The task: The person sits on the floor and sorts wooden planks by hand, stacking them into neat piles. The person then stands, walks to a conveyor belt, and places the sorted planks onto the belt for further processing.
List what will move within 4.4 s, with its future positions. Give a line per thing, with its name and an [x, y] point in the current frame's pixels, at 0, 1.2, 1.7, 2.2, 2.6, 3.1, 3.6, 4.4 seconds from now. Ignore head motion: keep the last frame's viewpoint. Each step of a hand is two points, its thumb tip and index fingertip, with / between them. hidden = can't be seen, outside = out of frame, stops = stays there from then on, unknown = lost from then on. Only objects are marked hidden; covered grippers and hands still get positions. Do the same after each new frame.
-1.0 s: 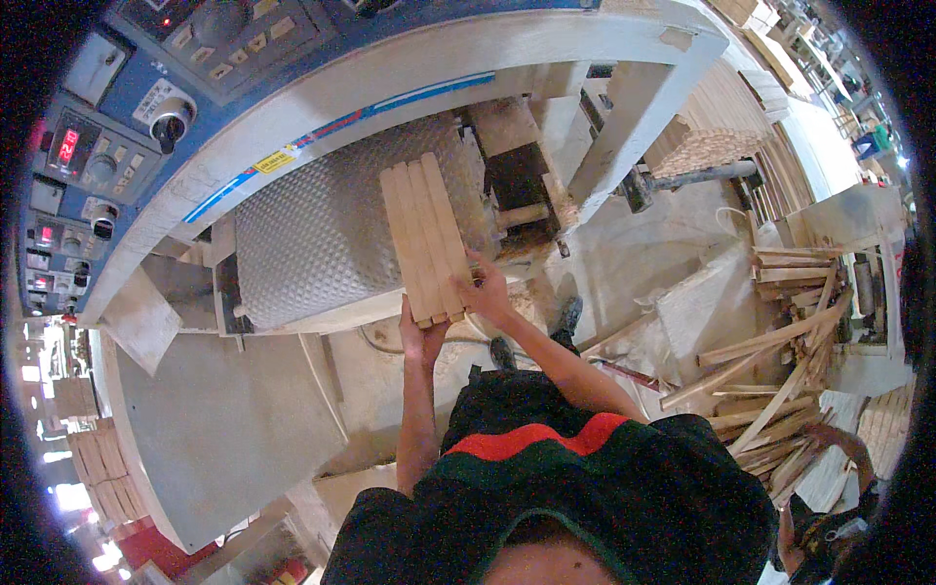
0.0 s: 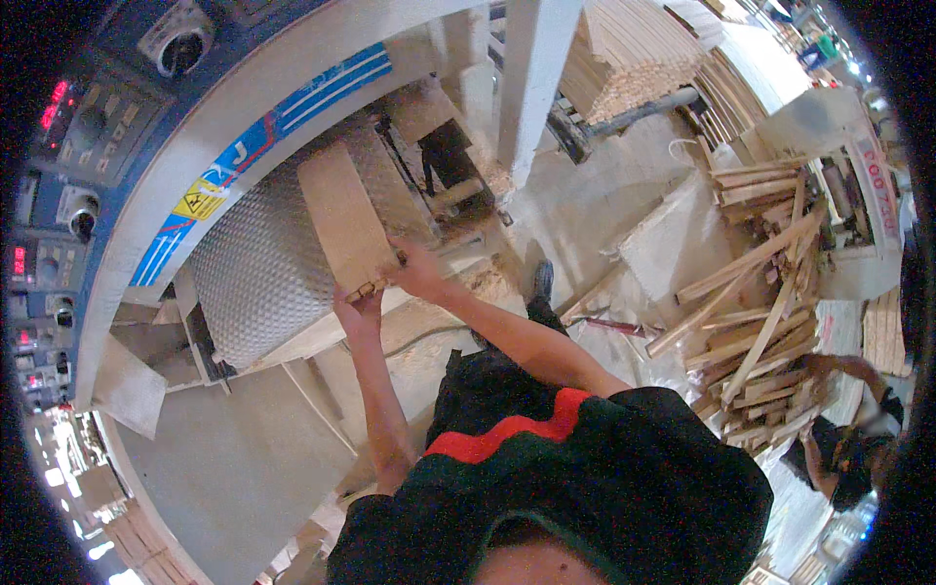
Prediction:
bundle of four light wooden planks: [347, 216] [335, 181] hidden hidden hidden hidden hidden hidden
left hand: [339, 280]/[350, 266] [492, 256]/[501, 263] [561, 206]/[556, 209] [565, 201]/[555, 203] [564, 205]/[556, 206] [564, 212]/[555, 212] [564, 215]/[555, 213] [570, 219]/[560, 216]
right hand: [388, 265]/[389, 234] [594, 113]/[596, 116] [697, 84]/[704, 71] [695, 71]/[699, 39] [699, 68]/[702, 39] [696, 67]/[703, 36] [703, 69]/[708, 46] [709, 72]/[712, 56]

